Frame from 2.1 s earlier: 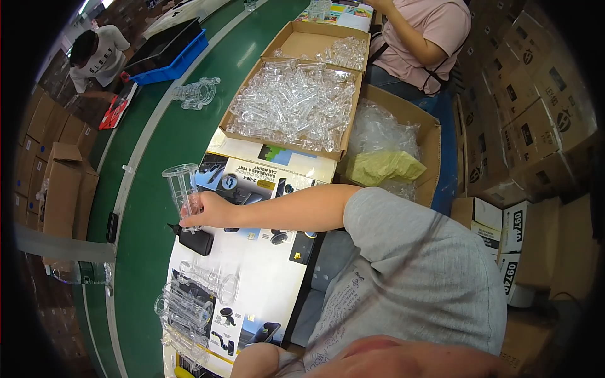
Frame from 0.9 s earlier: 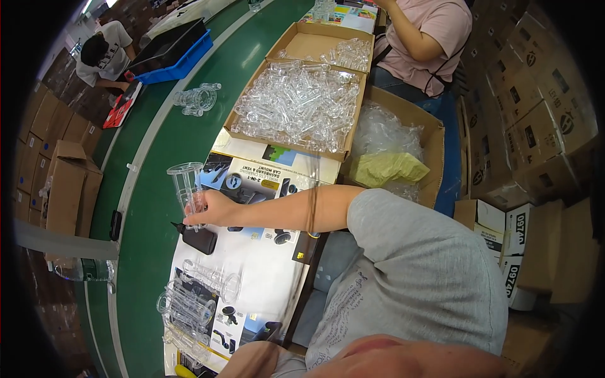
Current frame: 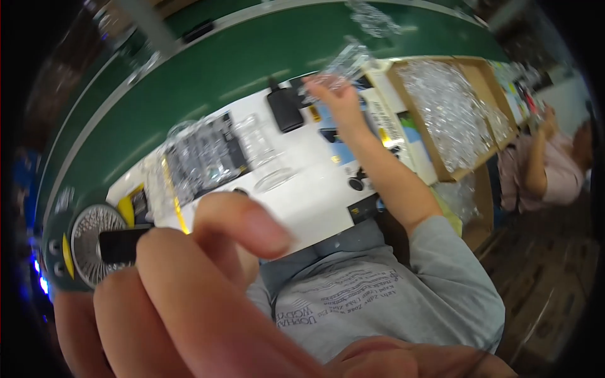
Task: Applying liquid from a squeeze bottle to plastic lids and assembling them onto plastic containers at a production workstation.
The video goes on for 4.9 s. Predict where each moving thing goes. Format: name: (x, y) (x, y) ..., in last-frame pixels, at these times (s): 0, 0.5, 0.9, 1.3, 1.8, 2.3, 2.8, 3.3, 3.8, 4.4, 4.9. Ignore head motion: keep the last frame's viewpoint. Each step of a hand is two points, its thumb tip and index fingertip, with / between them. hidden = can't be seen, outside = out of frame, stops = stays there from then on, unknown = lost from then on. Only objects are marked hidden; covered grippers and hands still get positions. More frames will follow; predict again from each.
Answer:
clear flared plastic lid: (340, 68) (342, 72) (340, 71) (371, 35) (363, 21) (350, 14) outside (288, 25) (226, 123) (273, 50) (246, 91)
clear plastic container with side arms: (374, 20) (374, 20) (374, 20) (374, 20) (374, 20) outside outside outside (165, 70) (103, 118) (98, 140)
right hand: (312, 85)/(312, 83) (313, 87)/(312, 80) (309, 88)/(312, 75) (359, 28)/(355, 30) (368, 3)/(366, 7) (353, 3)/(337, 1) outside (289, 84)/(274, 28) (272, 136)/(239, 90) (280, 111)/(281, 21) (267, 131)/(249, 55)

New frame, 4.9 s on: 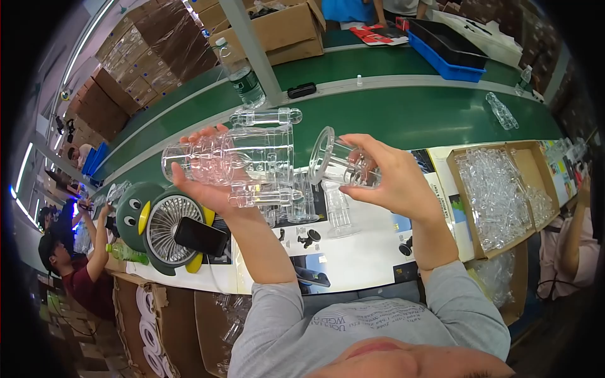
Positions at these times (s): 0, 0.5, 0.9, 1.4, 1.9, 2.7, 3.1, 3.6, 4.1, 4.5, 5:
clear flared plastic lid: (342, 163) (339, 169) (340, 174) (341, 183) (310, 243) (305, 255) (302, 252) (295, 263) (312, 250) (305, 253) (307, 244)
clear plastic container with side arms: (236, 158) (247, 165) (250, 167) (257, 178) (232, 271) (245, 264) (247, 260) (245, 268) (245, 264) (241, 269) (239, 263)
left hand: (174, 165)/(187, 141) (177, 174)/(189, 141) (180, 174)/(191, 140) (177, 213)/(179, 150) (174, 294)/(147, 232) (172, 258)/(168, 208) (176, 248)/(180, 208) (175, 247)/(185, 219) (163, 250)/(179, 234) (153, 260)/(173, 255) (142, 267)/(166, 275)
right hand: (350, 192)/(348, 141) (347, 192)/(336, 144) (348, 197)/(332, 149) (350, 194)/(336, 155) (319, 246)/(307, 224) (310, 254)/(301, 234) (310, 251)/(299, 230) (304, 259)/(292, 240) (317, 249)/(302, 226) (309, 254)/(292, 229) (311, 244)/(296, 224)

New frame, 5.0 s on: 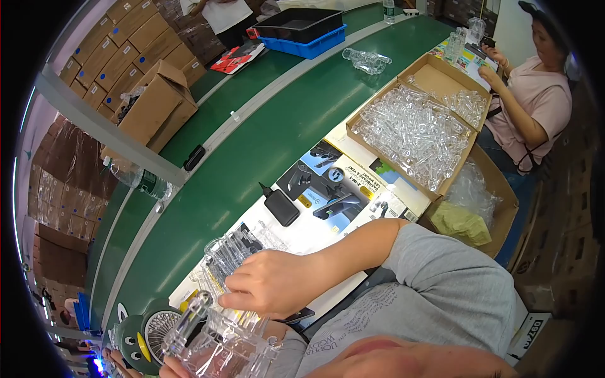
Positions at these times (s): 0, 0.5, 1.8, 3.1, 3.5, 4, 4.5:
clear flared plastic lid: (246, 317) (230, 219) (247, 158) stops
clear plastic container with side arms: (220, 350) (167, 249) (219, 190) stops
black squeeze bottle: (281, 207) (281, 207) (281, 207) (299, 170) (315, 182) stops
clear flared plastic lid: (270, 237) (270, 237) (270, 237) (282, 259) (266, 252) stops
left hand: outside (137, 362)/(112, 349) (147, 361)/(139, 360) (298, 258)/(280, 240) (285, 258)/(255, 238) unknown
right hand: (257, 306)/(231, 302) (238, 225)/(217, 206) (278, 171)/(263, 179) (294, 162)/(297, 171) (309, 180)/(297, 177) unknown

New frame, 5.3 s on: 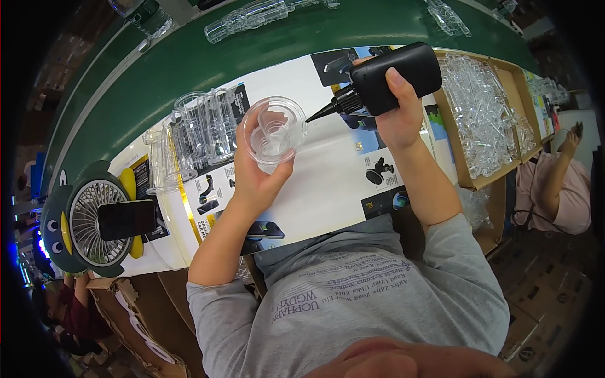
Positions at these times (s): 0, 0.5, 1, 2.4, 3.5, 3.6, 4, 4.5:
black squeeze bottle: (392, 80) (376, 54) (387, 64) (383, 77) (389, 77) (390, 77) (391, 76) (394, 74)
clear flared plastic lid: (274, 131) (261, 120) (258, 123) (266, 131) (273, 142) (274, 144) (276, 145) (274, 133)
left hand: (290, 155)/(262, 104) (277, 141)/(256, 98) (278, 143)/(253, 101) (289, 150)/(255, 106) (285, 162)/(269, 118) (289, 165)/(272, 119) (297, 159)/(265, 118) (292, 151)/(261, 116)
right hand: (394, 71)/(366, 59) (391, 53)/(364, 56) (401, 51)/(364, 42) (380, 72)/(377, 62) (386, 73)/(383, 61) (385, 75)/(382, 62) (387, 73)/(383, 59) (390, 71)/(387, 57)

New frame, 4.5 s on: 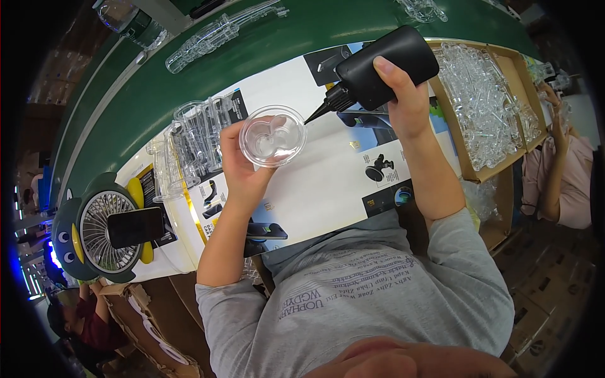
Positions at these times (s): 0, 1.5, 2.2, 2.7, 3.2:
clear flared plastic lid: (273, 136) (276, 134) (275, 136) (278, 141) (281, 145)
left hand: (288, 154)/(256, 121) (265, 142)/(255, 115) (263, 144)/(255, 116) (265, 146)/(262, 120) (266, 148)/(269, 125)

